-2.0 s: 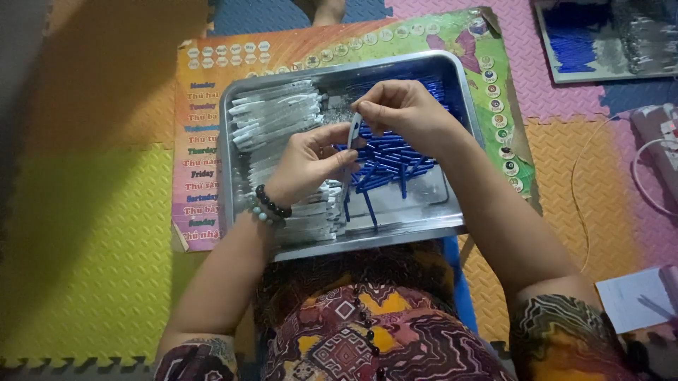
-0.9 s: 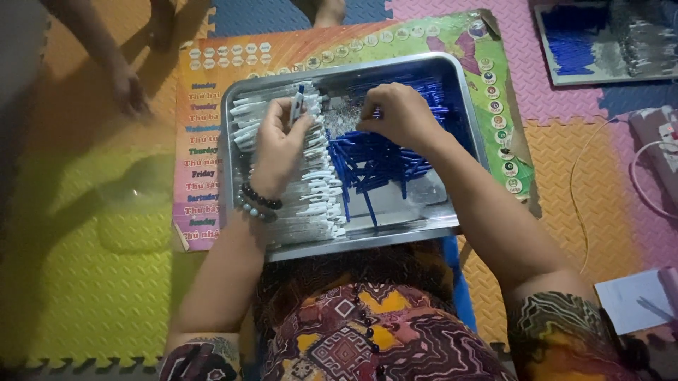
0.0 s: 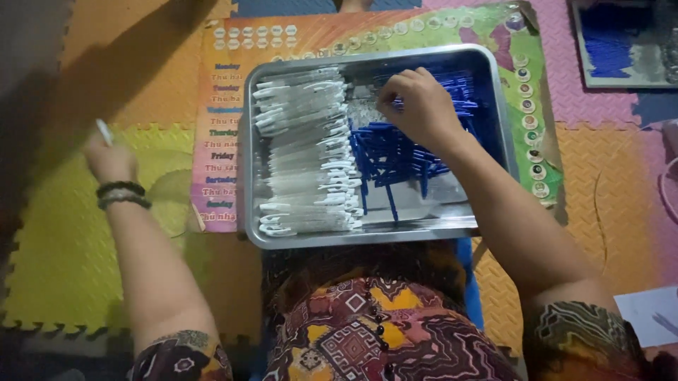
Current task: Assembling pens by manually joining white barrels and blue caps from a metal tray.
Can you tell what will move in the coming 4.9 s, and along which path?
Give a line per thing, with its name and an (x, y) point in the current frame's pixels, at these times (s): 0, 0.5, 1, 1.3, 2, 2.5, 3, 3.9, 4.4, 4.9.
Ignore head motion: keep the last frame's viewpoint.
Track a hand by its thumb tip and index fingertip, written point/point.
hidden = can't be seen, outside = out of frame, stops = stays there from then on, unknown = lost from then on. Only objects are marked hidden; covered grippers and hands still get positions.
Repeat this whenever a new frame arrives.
white pen with blue cap: (105, 133) (178, 180) hidden hidden hidden hidden hidden hidden hidden hidden
white pen barrel: hidden hidden hidden hidden (352, 107) (368, 113) (363, 115) (364, 126) (368, 143) (370, 155)
clear plastic container: (167, 206) (155, 215) (168, 209) (177, 220) (186, 207) stops
left hand: (110, 142)/(110, 130) (198, 176)/(196, 194) (193, 176)/(207, 190) (191, 174)/(201, 189) (350, 119)/(355, 95) (369, 125)/(374, 99) (366, 124)/(370, 94) (366, 131)/(367, 97) (371, 151)/(381, 112) (370, 161)/(382, 126)
right hand: (385, 107)/(386, 103) (393, 94)/(387, 75) (352, 127)/(347, 122) (344, 140)/(347, 133) (372, 102)/(365, 92) (382, 85)/(390, 74) (382, 94)/(376, 86) (436, 103)/(434, 101) (425, 83)/(419, 80) (412, 92)/(405, 95)

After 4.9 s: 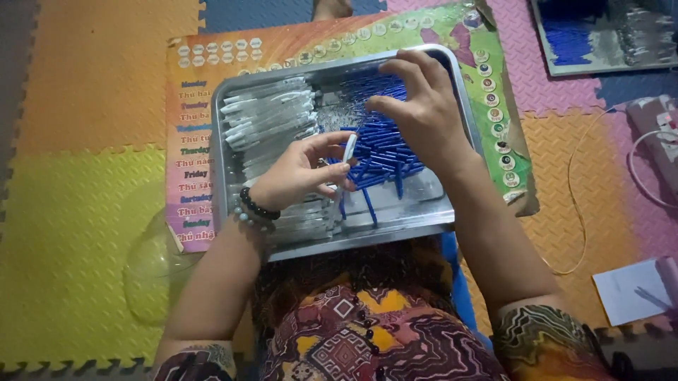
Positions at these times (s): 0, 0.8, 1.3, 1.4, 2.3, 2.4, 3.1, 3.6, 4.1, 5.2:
white pen barrel: (345, 164) (337, 152) (341, 152) (342, 152) (345, 162) (346, 160) (342, 161) (346, 175) (334, 175) (361, 205)
blue pen cap: hidden hidden (355, 116) (353, 116) (367, 115) (369, 111) (372, 108) hidden hidden hidden
left hand: (345, 170)/(355, 134) (339, 152)/(335, 104) (344, 154)/(339, 103) (344, 154)/(339, 103) (346, 163)/(348, 117) (346, 162)/(349, 117) (344, 156)/(343, 111) (349, 162)/(359, 134) (341, 157)/(357, 143) (392, 189)/(386, 200)
right hand: (381, 100)/(374, 103) (366, 183)/(362, 173) (366, 132)/(357, 118) (367, 133)/(356, 113) (370, 107)/(369, 80) (371, 105)/(367, 76) (370, 112)/(365, 79) (358, 125)/(354, 128) (395, 79)/(392, 95) (443, 47)/(437, 55)

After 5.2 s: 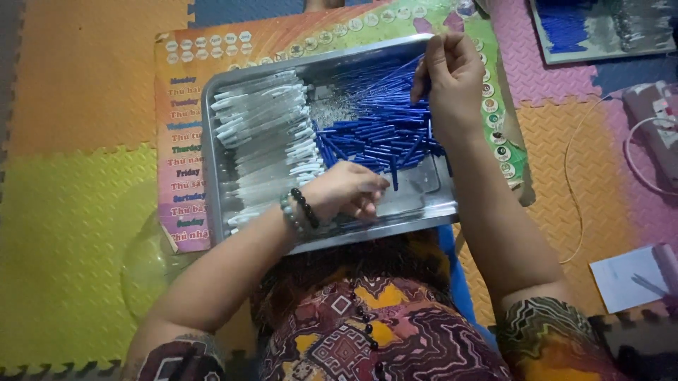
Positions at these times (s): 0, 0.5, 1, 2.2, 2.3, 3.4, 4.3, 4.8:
white pen barrel: (355, 201) (358, 196) (329, 131) (337, 144) (337, 142) (334, 142) (347, 160) (347, 160)
blue pen cap: hidden hidden (429, 85) (361, 93) (361, 95) (352, 108) (356, 116) (354, 117)
left hand: (385, 184)/(380, 196) (387, 177)/(392, 183) (330, 132)/(333, 106) (342, 145)/(346, 119) (341, 147)/(345, 117) (336, 140)/(339, 122) (350, 162)/(355, 138) (347, 161)/(352, 137)
right hand: (434, 39)/(428, 47) (440, 41)/(432, 49) (441, 39)/(437, 44) (369, 99)/(344, 79) (367, 101)/(350, 79) (363, 103)/(357, 102) (355, 99)/(361, 95) (355, 104)/(361, 106)

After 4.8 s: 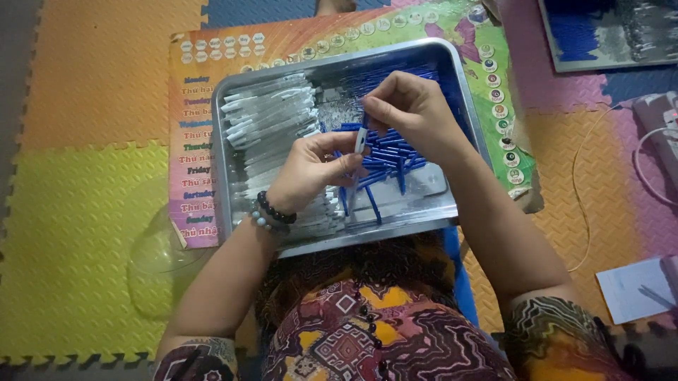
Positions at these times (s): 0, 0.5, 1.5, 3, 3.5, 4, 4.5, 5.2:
white pen barrel: (357, 161) (356, 156) (183, 103) hidden hidden hidden hidden hidden
left hand: (357, 162)/(362, 138) (361, 167)/(363, 137) (200, 131)/(191, 102) (301, 156)/(307, 138) (310, 153)/(311, 135) (313, 156)/(316, 138) (312, 158)/(316, 141) (314, 155)/(318, 132)
right hand: (366, 106)/(372, 108) (373, 94)/(370, 94) (373, 102)/(372, 98) (351, 113)/(344, 107) (352, 116)/(346, 111) (356, 112)/(348, 105) (352, 117)/(344, 111) (389, 90)/(385, 84)

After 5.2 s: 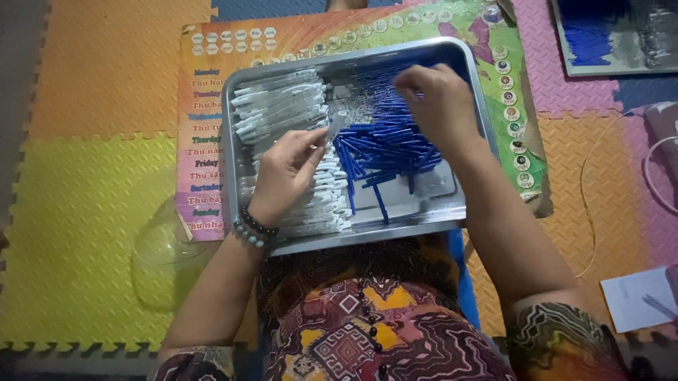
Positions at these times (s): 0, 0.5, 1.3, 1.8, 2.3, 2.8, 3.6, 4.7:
white pen barrel: (326, 138) (323, 135) (333, 146) (314, 142) (328, 141) (335, 146) stops
blue pen cap: hidden hidden hidden hidden (369, 110) (360, 124) (361, 116) (357, 125)
left hand: (323, 151)/(328, 128) (316, 152)/(324, 128) (322, 160)/(334, 136) (308, 141)/(316, 119) (321, 153)/(328, 132) (327, 158)/(336, 137) (327, 157)/(335, 134) (327, 161)/(336, 143)
right hand: (401, 87)/(396, 81) (422, 96)/(417, 97) (391, 89)/(376, 89) (385, 126)/(386, 123) (376, 112)/(371, 110) (367, 119)/(357, 111) (372, 98)/(370, 105) (359, 117)/(359, 132)

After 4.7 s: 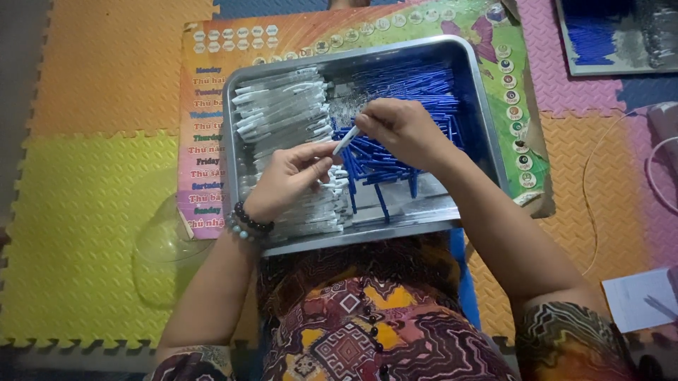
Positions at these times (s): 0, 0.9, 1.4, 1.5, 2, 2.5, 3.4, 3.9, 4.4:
white pen barrel: (338, 148) (341, 156) (340, 162) (341, 163) (343, 161) (155, 124) hidden hidden hidden
white pen barrel: hidden hidden hidden hidden hidden hidden hidden (316, 149) (345, 142)
left hand: (329, 161)/(338, 144) (329, 168)/(341, 153) (326, 171)/(341, 155) (327, 172)/(341, 157) (328, 175)/(340, 159) (167, 146)/(163, 122) (275, 200)/(294, 187) (308, 161)/(313, 149) (330, 161)/(336, 147)
right hand: (361, 118)/(361, 132) (365, 131)/(366, 141) (361, 141)/(373, 148) (360, 134)/(378, 152) (361, 127)/(383, 160) (368, 159)/(367, 158) (370, 137)/(359, 130) (370, 102)/(371, 95) (368, 109)/(372, 103)

